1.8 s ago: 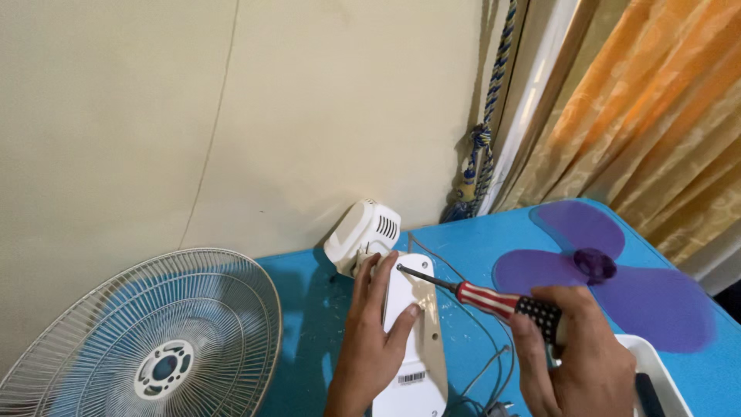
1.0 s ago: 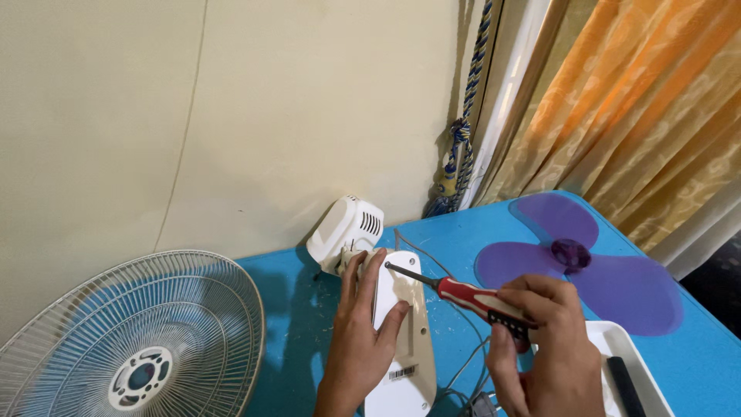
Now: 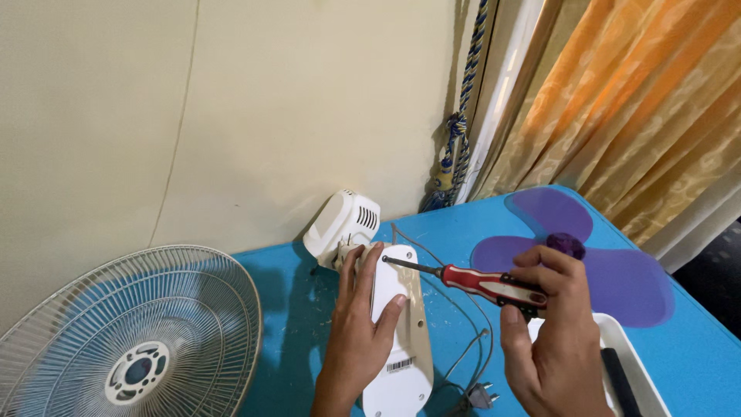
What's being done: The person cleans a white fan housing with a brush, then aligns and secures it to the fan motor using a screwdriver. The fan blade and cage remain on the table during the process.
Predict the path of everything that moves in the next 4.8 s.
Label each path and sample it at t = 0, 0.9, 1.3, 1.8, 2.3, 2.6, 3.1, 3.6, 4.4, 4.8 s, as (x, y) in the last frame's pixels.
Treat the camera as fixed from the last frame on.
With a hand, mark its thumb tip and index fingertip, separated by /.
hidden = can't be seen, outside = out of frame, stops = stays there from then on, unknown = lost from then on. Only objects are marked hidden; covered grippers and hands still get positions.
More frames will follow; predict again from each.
screwdriver with American flag handle: (472, 281) (468, 289) (469, 287) (473, 291) (467, 297) (469, 294) (471, 293) (474, 291) (473, 282) (472, 284)
right hand: (511, 303)/(526, 270) (488, 301)/(515, 278) (496, 307)/(527, 282) (506, 318)/(531, 282) (481, 316)/(517, 287) (506, 318)/(522, 280) (509, 314)/(525, 283) (512, 311)/(528, 282) (504, 296)/(531, 273) (508, 303)/(529, 273)

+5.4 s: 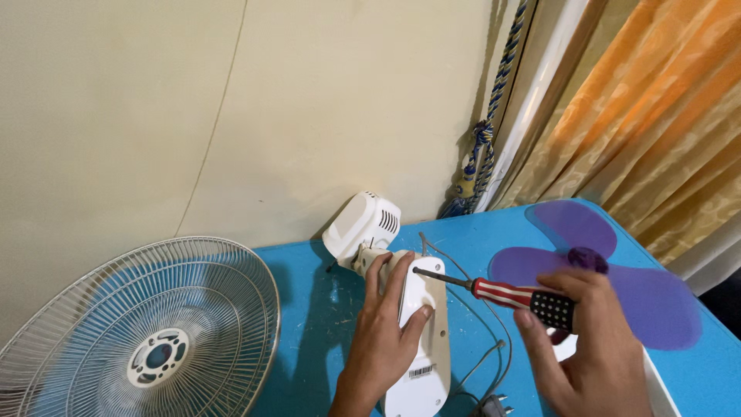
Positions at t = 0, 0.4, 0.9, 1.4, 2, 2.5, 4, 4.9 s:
left hand: (428, 309)/(407, 254) (430, 308)/(409, 253) (428, 308)/(407, 253) (431, 309)/(411, 253) (433, 310)/(414, 257) (432, 311)/(413, 257) (437, 310)/(422, 255) (435, 310)/(420, 257)
right hand: (519, 312)/(550, 283) (513, 312)/(547, 288) (523, 313)/(557, 281) (514, 325)/(531, 296) (515, 325)/(531, 297) (513, 325)/(536, 300) (532, 326)/(536, 296) (524, 322)/(539, 291)

